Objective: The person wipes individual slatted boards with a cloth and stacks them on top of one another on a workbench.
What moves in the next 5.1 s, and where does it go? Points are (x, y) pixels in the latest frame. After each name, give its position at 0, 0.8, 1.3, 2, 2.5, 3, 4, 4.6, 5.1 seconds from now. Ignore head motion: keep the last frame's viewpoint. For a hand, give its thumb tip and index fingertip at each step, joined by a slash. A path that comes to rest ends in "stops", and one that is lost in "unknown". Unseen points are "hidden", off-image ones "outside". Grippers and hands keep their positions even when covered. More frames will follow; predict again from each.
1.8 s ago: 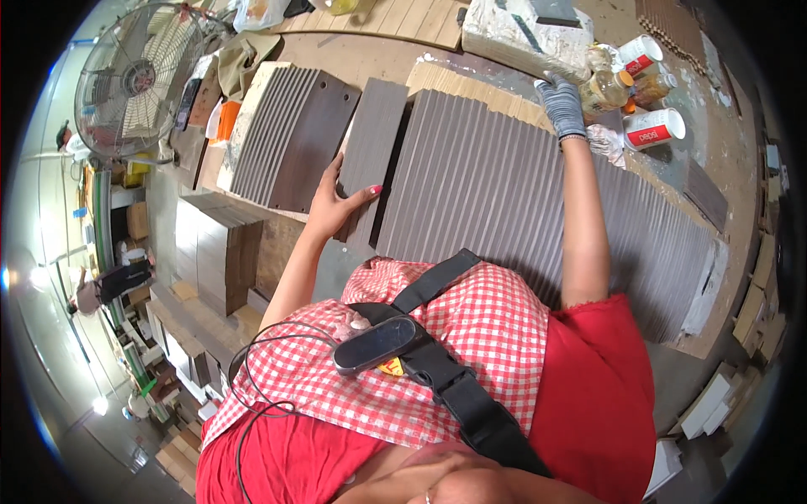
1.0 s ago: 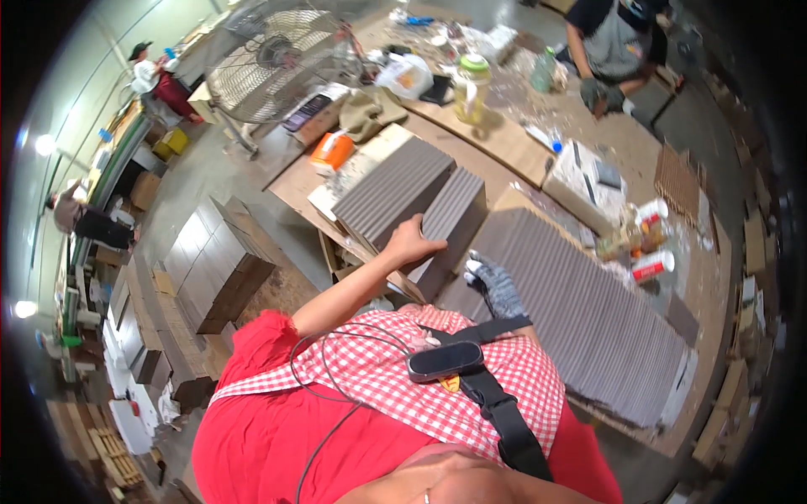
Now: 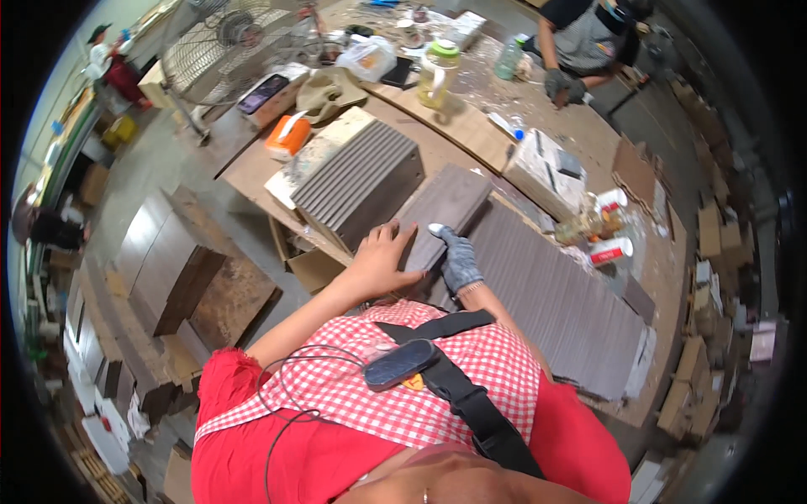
bunch of grey-brown wooden boards: (441, 220) (436, 208) (429, 198) (426, 212) (414, 205) (408, 213) (397, 208) stops
bunch of grey-brown wooden boards: hidden hidden hidden hidden hidden (458, 246) (458, 246) (458, 246) (471, 234)
left hand: (418, 277)/(412, 224) (420, 260)/(409, 211) (412, 248)/(395, 198) (417, 246)/(394, 200) (408, 229)/(391, 189) (383, 266)/(324, 245) (370, 251)/(314, 220) (475, 264)/(477, 223) (470, 260)/(475, 224)
right hand: (436, 230)/(429, 233) (420, 218)/(426, 227) (413, 224)/(424, 219) (440, 163)/(455, 153) (418, 159)/(429, 154) (433, 151)/(433, 156) (477, 167)/(475, 166) (538, 278)/(562, 277) (538, 276)/(559, 275)

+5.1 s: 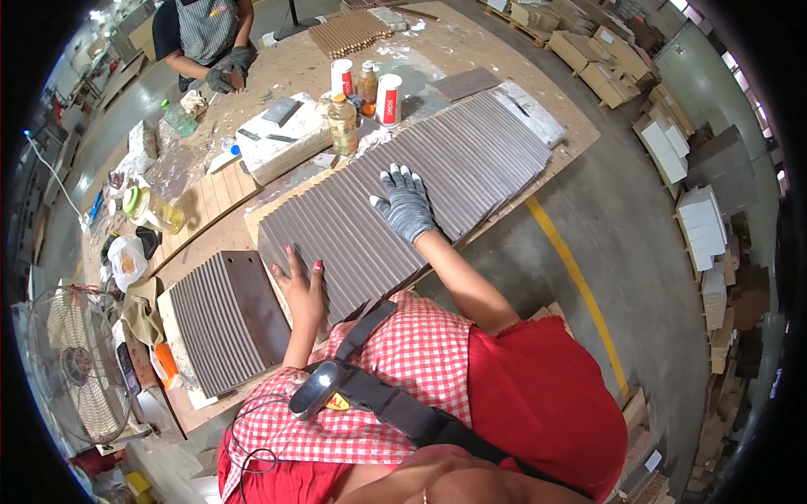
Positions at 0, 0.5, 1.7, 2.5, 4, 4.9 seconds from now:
bunch of grey-brown wooden boards: (288, 265) (287, 270) (264, 277) (245, 284) (264, 278) (271, 304)
left hand: (319, 268)/(287, 247) (309, 280)/(281, 257) (302, 298)/(252, 291) (243, 315)/(228, 288) (303, 320)/(247, 302) (296, 375)/(247, 401)
right hand: (373, 199)/(387, 173) (376, 202)/(388, 175) (318, 216)/(312, 197) (274, 269)/(266, 271) (283, 310)/(281, 267) (235, 225)/(235, 216)

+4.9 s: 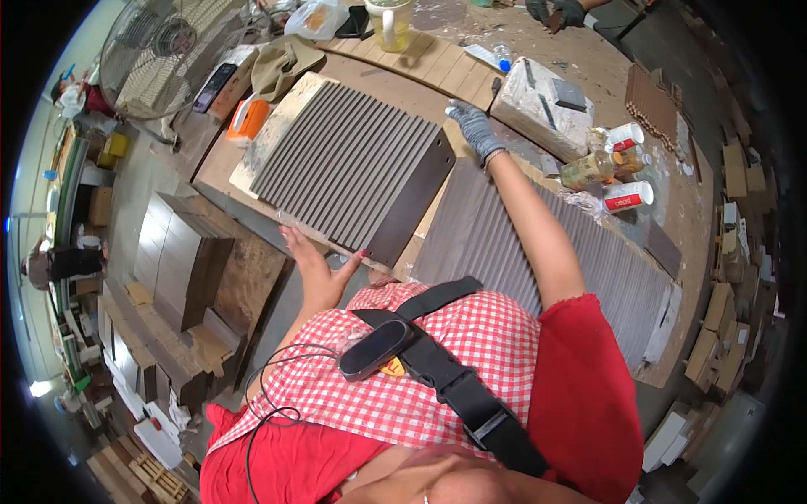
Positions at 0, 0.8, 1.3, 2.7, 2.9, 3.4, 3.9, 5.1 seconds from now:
bunch of grey-brown wooden boards: (450, 220) (450, 220) (450, 220) (450, 220) (450, 220) (450, 220) (450, 220) (455, 191)
left hand: (357, 255)/(296, 226) (379, 253)/(318, 243) (370, 206)/(352, 162) (487, 215)/(494, 189) (488, 222)/(494, 192) (472, 223)/(482, 199) (489, 231)/(492, 206) (477, 229)/(473, 192)
right hand: (443, 109)/(446, 103) (399, 107)/(404, 120) (556, 182)/(558, 174) (555, 218)/(576, 217) (554, 222)/(575, 221) (541, 232)/(566, 226) (550, 231)/(569, 225) (556, 229)/(570, 222)

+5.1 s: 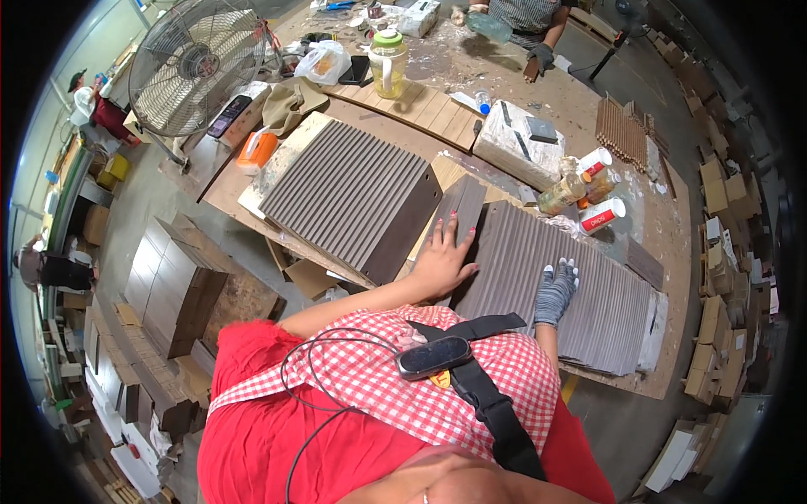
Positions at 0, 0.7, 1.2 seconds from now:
left hand: (473, 266)/(470, 231) (463, 264)/(438, 218) (455, 258)/(434, 216)

